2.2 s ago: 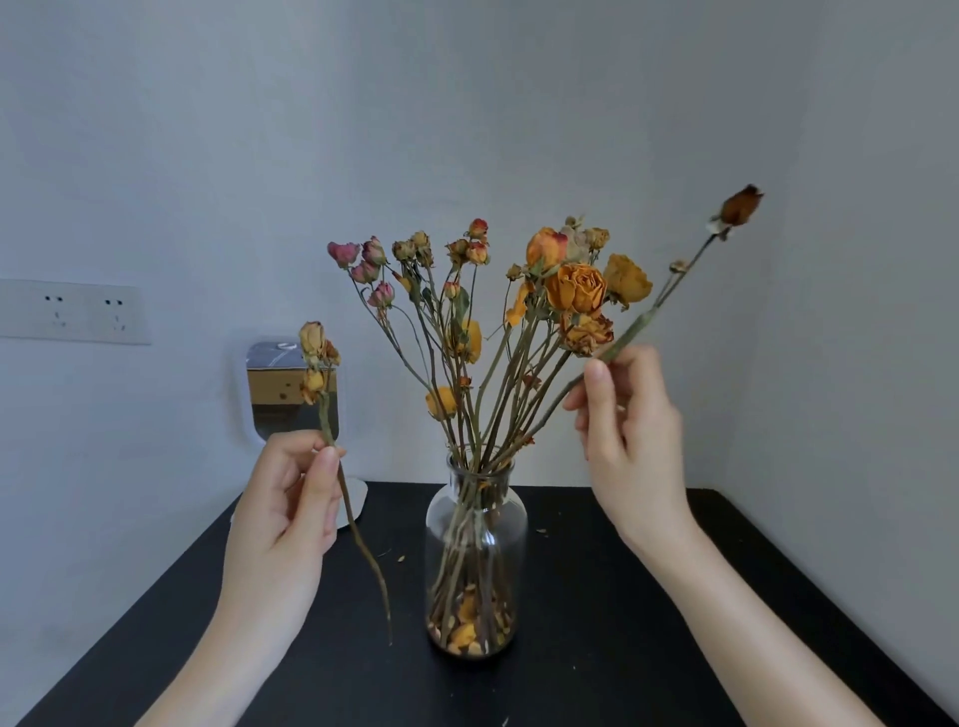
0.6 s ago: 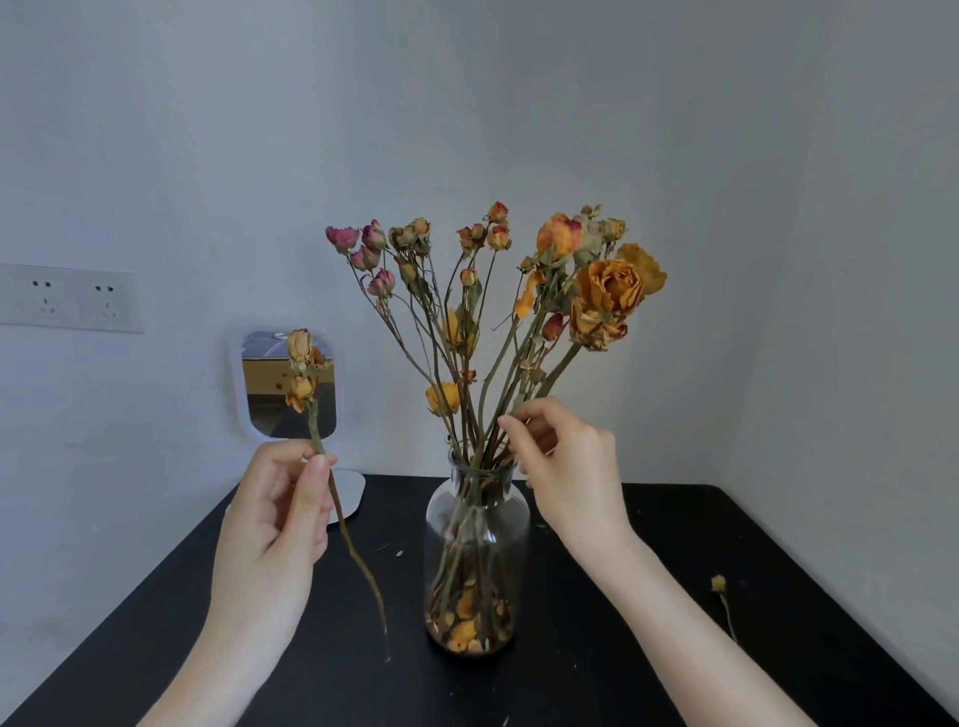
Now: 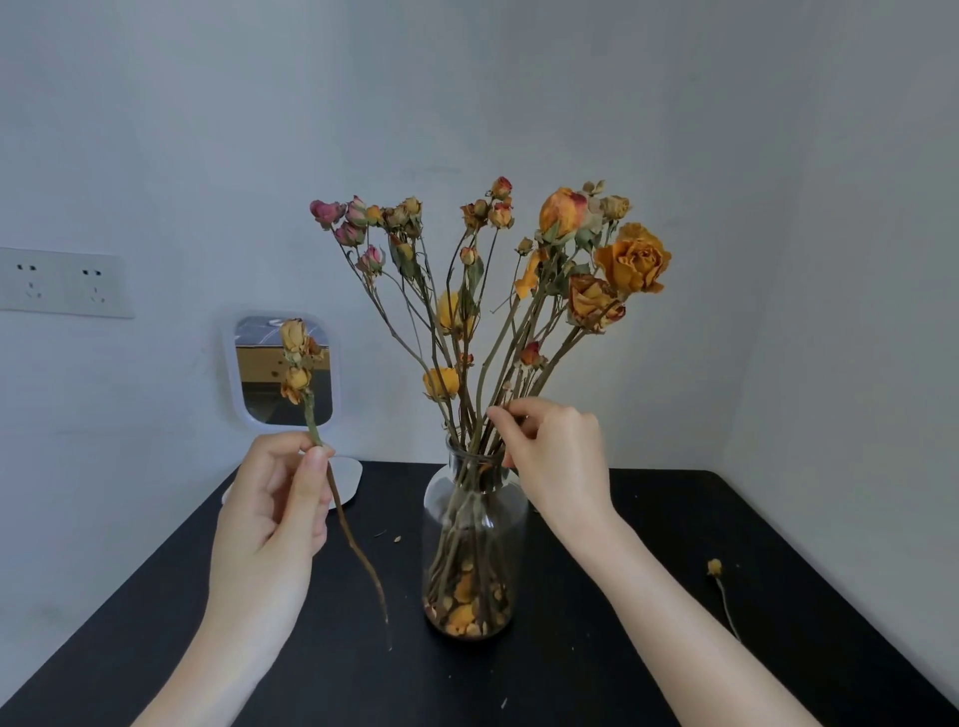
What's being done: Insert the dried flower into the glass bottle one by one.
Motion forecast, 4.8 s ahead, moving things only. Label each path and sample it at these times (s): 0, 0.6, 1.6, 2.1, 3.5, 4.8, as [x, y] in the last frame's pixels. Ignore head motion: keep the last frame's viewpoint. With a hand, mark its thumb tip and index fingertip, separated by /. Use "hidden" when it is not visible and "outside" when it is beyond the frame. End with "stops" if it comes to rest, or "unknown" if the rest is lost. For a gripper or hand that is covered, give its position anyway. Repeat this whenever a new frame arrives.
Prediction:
glass bottle vase: [472, 543] [470, 544] [496, 550] [510, 558] [518, 555] [533, 565]
dark red dried rose stem: [509, 405] [550, 395] [550, 395] [550, 395] hidden hidden
dried sprig with several yellow buds: [318, 444] [294, 464] [304, 467] [303, 464] [303, 407] [529, 378]
left hand: [316, 456]/[340, 459] [291, 473]/[315, 476] [299, 477]/[321, 473] [298, 477]/[320, 476] [302, 411]/[329, 412] [542, 378]/[542, 388]
right hand: [489, 406]/[492, 404] [448, 479]/[507, 436] [465, 487]/[517, 430] [497, 492]/[522, 438] [504, 492]/[515, 445] [518, 500]/[512, 460]

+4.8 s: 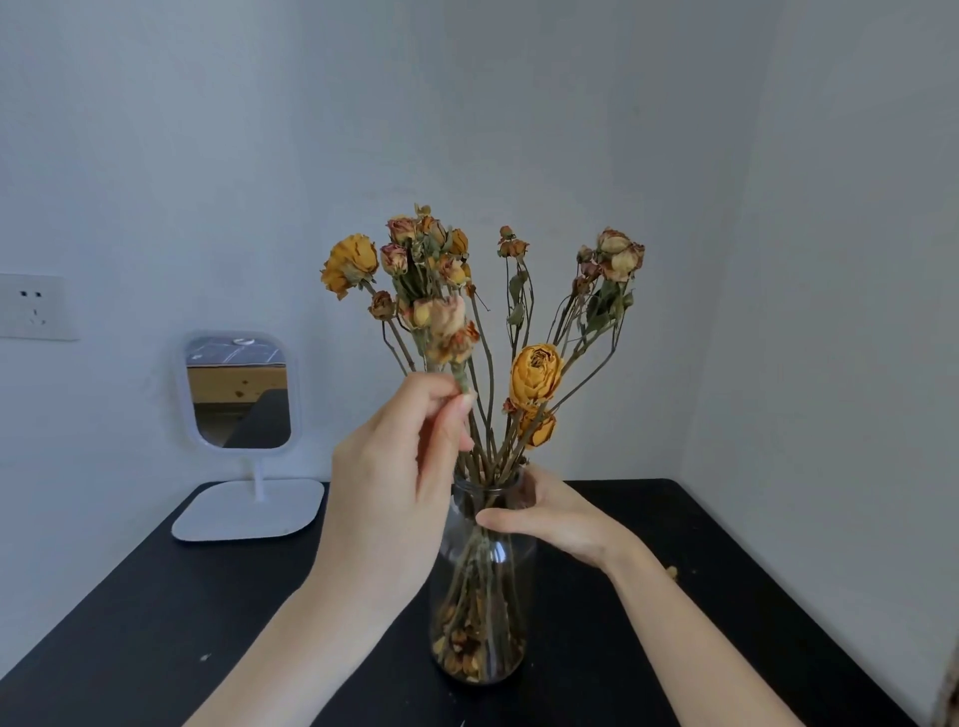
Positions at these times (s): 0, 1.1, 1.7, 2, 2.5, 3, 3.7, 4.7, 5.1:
glass bottle vase: [482, 582] [485, 583] [495, 571] [500, 566] [499, 562] [496, 565] [497, 565] [479, 581] [478, 576]
dried sprig with several yellow buds: [465, 397] [502, 442] stops
thin dried stem with small yellow bud: [673, 574] [673, 574] [700, 655] [695, 629] [604, 508] [582, 430] [473, 428] hidden hidden
left hand: [476, 397]/[478, 407] [491, 527]/[444, 492] [535, 500]/[496, 452] [534, 498]/[495, 454] [535, 493]/[496, 455] [533, 484]/[484, 462] [526, 491]/[484, 476] [502, 512]/[485, 463] [477, 455]/[487, 459]
right hand: [471, 516]/[467, 477] [604, 535]/[601, 496] [671, 605]/[698, 600] [669, 597]/[681, 600] [628, 461]/[621, 466] [634, 410]/[628, 408] [501, 424]/[501, 414] [549, 489]/[539, 477] [482, 465]/[477, 458]

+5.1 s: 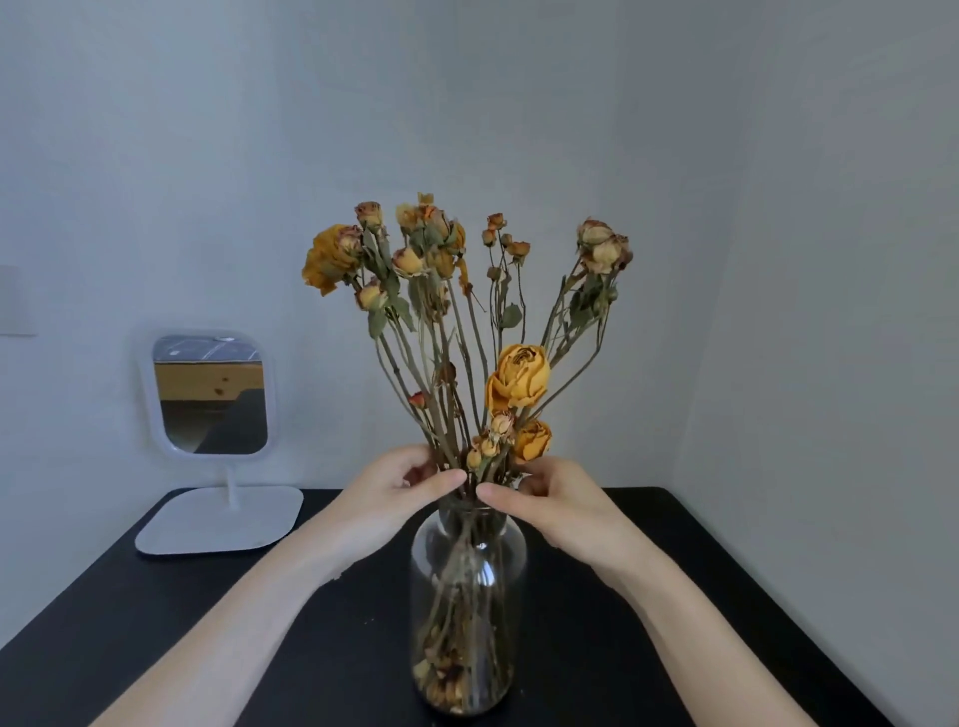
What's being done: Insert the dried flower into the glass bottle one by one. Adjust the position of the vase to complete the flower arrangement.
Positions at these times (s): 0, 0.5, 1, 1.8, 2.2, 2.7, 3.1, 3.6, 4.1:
glass bottle vase: [468, 604] [468, 604] [468, 604] [468, 604] [468, 604] [467, 596] [460, 544] [447, 459] [448, 455]
left hand: [467, 469]/[477, 473] [460, 496]/[462, 457] [459, 504]/[458, 448] [488, 488]/[473, 453] [453, 495]/[447, 440] [493, 664]/[463, 520] [490, 600]/[444, 492] [470, 491]/[419, 439] [468, 481]/[417, 435]
right hand: [472, 481]/[466, 472] [473, 502]/[476, 468] [480, 502]/[490, 472] [480, 489]/[495, 488] [491, 504]/[496, 436] [455, 541]/[468, 492] [446, 486]/[457, 449] [438, 416]/[443, 394] [441, 416]/[446, 394]

